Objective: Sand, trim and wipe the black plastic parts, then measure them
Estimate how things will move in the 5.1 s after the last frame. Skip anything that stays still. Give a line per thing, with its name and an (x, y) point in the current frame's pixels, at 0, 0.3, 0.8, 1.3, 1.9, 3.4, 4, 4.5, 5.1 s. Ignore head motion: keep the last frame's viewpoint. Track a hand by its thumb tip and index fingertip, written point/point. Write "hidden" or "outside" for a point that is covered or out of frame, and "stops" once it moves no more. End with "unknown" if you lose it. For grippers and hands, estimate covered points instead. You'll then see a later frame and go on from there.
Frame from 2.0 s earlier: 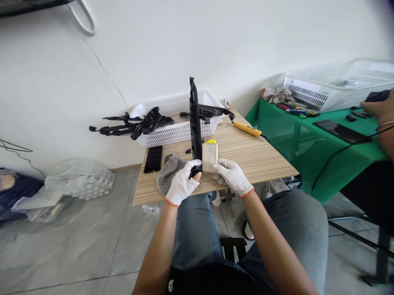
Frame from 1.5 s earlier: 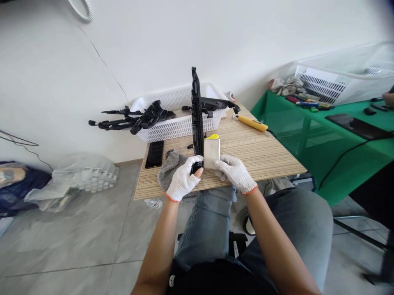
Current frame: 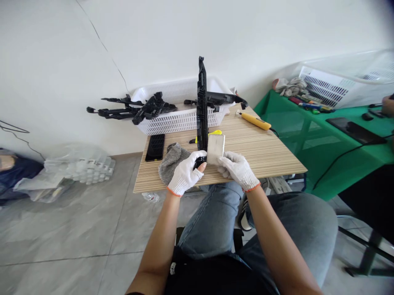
long black plastic part: (202, 113) (202, 113) (201, 116) (204, 122) (203, 132) (201, 139) (203, 138) (200, 140) (199, 142)
white and grey sanding sponge: (215, 149) (216, 149) (214, 152) (217, 146) (211, 155) (209, 157) stops
left hand: (205, 164)/(205, 154) (205, 164)/(205, 155) (199, 160)/(199, 149) (198, 166)/(201, 154) (201, 160)/(197, 162) (201, 160)/(199, 155) (202, 160)/(199, 154) (202, 162)/(199, 156) (201, 161)/(200, 159)

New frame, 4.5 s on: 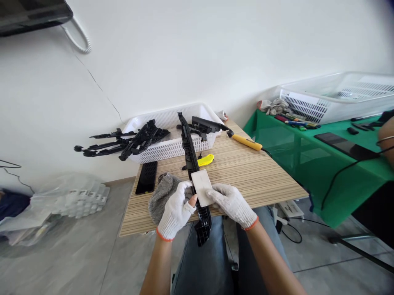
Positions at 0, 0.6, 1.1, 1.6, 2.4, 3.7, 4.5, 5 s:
white and grey sanding sponge: (203, 188) (204, 190) (212, 184) (205, 191) (213, 180) (212, 195) (212, 190) (211, 194)
left hand: (196, 195)/(193, 186) (195, 194)/(194, 189) (194, 194)/(193, 190) (194, 194)/(194, 191) (194, 194)/(193, 191) (195, 195)/(195, 191) (199, 197)/(198, 192) (202, 199)/(196, 188)
right hand: (206, 191)/(212, 201) (207, 192)/(214, 201) (215, 187)/(222, 198) (210, 189)/(213, 198) (216, 183)/(217, 192) (212, 195)/(207, 183) (211, 194)/(207, 179) (211, 198)/(211, 171)

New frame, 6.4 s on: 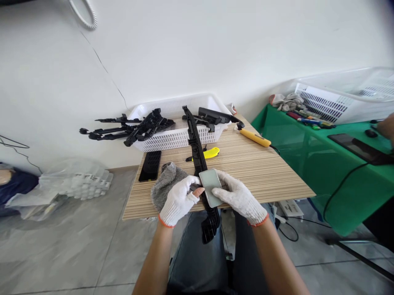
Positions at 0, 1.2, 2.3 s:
white and grey sanding sponge: (212, 188) (216, 184) (220, 181)

